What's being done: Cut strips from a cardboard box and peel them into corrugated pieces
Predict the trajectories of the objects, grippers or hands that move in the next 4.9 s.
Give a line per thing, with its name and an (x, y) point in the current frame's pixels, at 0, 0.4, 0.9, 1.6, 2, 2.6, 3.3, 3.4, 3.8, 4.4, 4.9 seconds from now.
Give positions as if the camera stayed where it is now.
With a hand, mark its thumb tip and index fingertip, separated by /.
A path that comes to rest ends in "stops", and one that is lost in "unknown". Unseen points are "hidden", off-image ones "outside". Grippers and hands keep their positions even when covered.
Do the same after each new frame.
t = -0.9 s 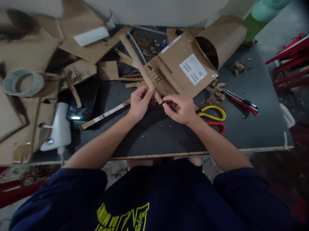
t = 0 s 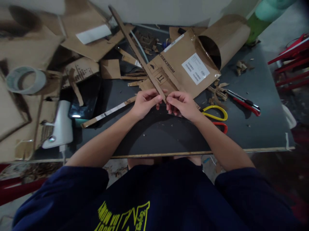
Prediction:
long brown cardboard strip: (139, 56) (135, 60) (138, 51) (146, 55) (149, 53) (152, 55) (154, 54) (154, 54) (158, 53) (155, 54) (165, 55)
left hand: (163, 97)/(164, 96) (164, 94)/(161, 97) (166, 97)/(161, 99) (166, 98)/(161, 99) (168, 99)/(162, 100) (169, 99)/(163, 98) (168, 97)/(165, 98) (168, 98)/(165, 98) (169, 98)/(164, 98) (166, 98)/(166, 95) (168, 98)/(164, 104)
right hand: (162, 99)/(167, 105) (167, 100)/(166, 99) (166, 102)/(164, 102) (166, 103)/(165, 103) (166, 102)/(164, 104) (167, 103)/(166, 105) (166, 102)/(165, 103) (166, 102)/(165, 103) (166, 103)/(166, 104) stops

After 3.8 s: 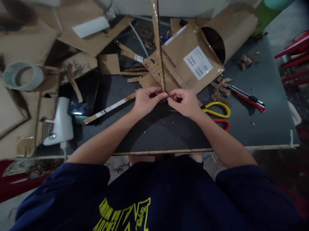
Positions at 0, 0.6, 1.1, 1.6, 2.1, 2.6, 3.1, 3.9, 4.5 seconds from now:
long brown cardboard strip: (159, 46) (156, 47) (166, 47) (168, 46) (166, 47) (165, 52) (153, 54) (152, 47) (140, 49)
left hand: (170, 94)/(165, 94) (167, 94)/(167, 91) (170, 94)/(165, 101) (170, 96)/(162, 104) (170, 96)/(161, 103) (170, 95)/(164, 104) (168, 92)/(168, 100) (168, 90)/(164, 99) (168, 95)/(165, 89)
right hand: (167, 99)/(167, 101) (168, 99)/(168, 100) (168, 101)/(169, 103) (170, 102)/(170, 103) (170, 103)/(171, 102) (170, 101)/(171, 102) (169, 100)/(170, 99) (167, 96)/(175, 101) (168, 97)/(166, 91)

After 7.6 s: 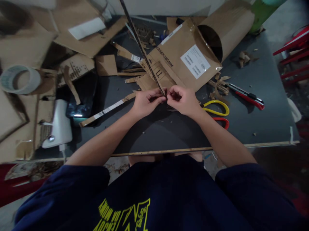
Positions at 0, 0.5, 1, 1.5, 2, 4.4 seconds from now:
long brown cardboard strip: (142, 49) (139, 58) (150, 45) (176, 43) (167, 45) (180, 56)
left hand: (168, 99)/(165, 99) (165, 94)/(165, 90) (166, 94)/(162, 97) (168, 98)/(162, 98) (164, 97)/(162, 98) (151, 82)/(156, 78)
right hand: (167, 98)/(168, 99) (167, 89)/(171, 94) (165, 93)/(167, 98) (164, 96)/(170, 96) (163, 96)/(162, 94) unknown

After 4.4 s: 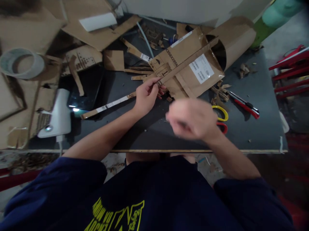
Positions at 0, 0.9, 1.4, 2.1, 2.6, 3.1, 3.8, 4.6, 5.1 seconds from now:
long brown cardboard strip: (189, 60) (169, 88) (202, 79) (170, 88) (196, 60) (187, 46) (193, 47) (174, 51) (174, 55)
left hand: (159, 82)/(163, 79) (164, 89)/(169, 91) (166, 89)/(169, 90) (163, 85)/(166, 92) (167, 89)/(170, 85) (167, 92)/(172, 86) (164, 88)/(170, 82) (169, 97)/(176, 84) (169, 97)/(177, 85)

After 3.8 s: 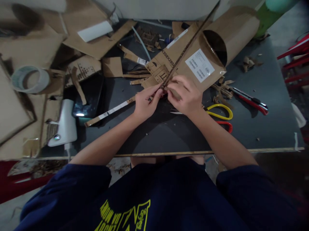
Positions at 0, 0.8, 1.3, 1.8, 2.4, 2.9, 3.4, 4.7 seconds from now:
long brown cardboard strip: (188, 46) (168, 53) (169, 57) (169, 63) (175, 69) (179, 70) (182, 45) (173, 44)
left hand: (162, 91)/(167, 84) (168, 100)/(173, 86) (167, 99)/(174, 87) (167, 99)/(174, 89) (167, 95)/(171, 91) (165, 94)/(166, 86) (165, 94)/(167, 87) (163, 101)/(168, 88)
right hand: (170, 90)/(166, 87) (172, 90)/(168, 89) (174, 89)/(169, 89) (173, 92)/(170, 91) (176, 93)/(175, 93) (172, 94)/(169, 95) (169, 92)/(167, 87) (171, 89)/(166, 91)

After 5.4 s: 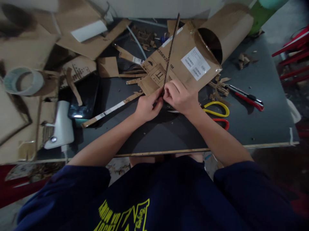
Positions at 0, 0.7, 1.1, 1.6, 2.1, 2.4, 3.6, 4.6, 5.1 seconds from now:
long brown cardboard strip: (170, 51) (166, 62) (167, 63) (159, 48) (155, 46) (157, 48) (170, 45) (167, 45) (164, 51)
left hand: (161, 100)/(166, 88) (166, 97)/(168, 92) (165, 97)/(167, 91) (161, 90)/(165, 84) (165, 93)/(167, 92) (166, 94)/(168, 91) (163, 93)/(165, 88) stops
right hand: (170, 88)/(166, 92) (167, 94)/(165, 95) (168, 93)/(167, 94) (165, 90)/(163, 88) (167, 89)/(164, 90) (166, 89)/(165, 91) (164, 93)/(160, 84) (170, 85)/(165, 83) (166, 87)/(164, 88)

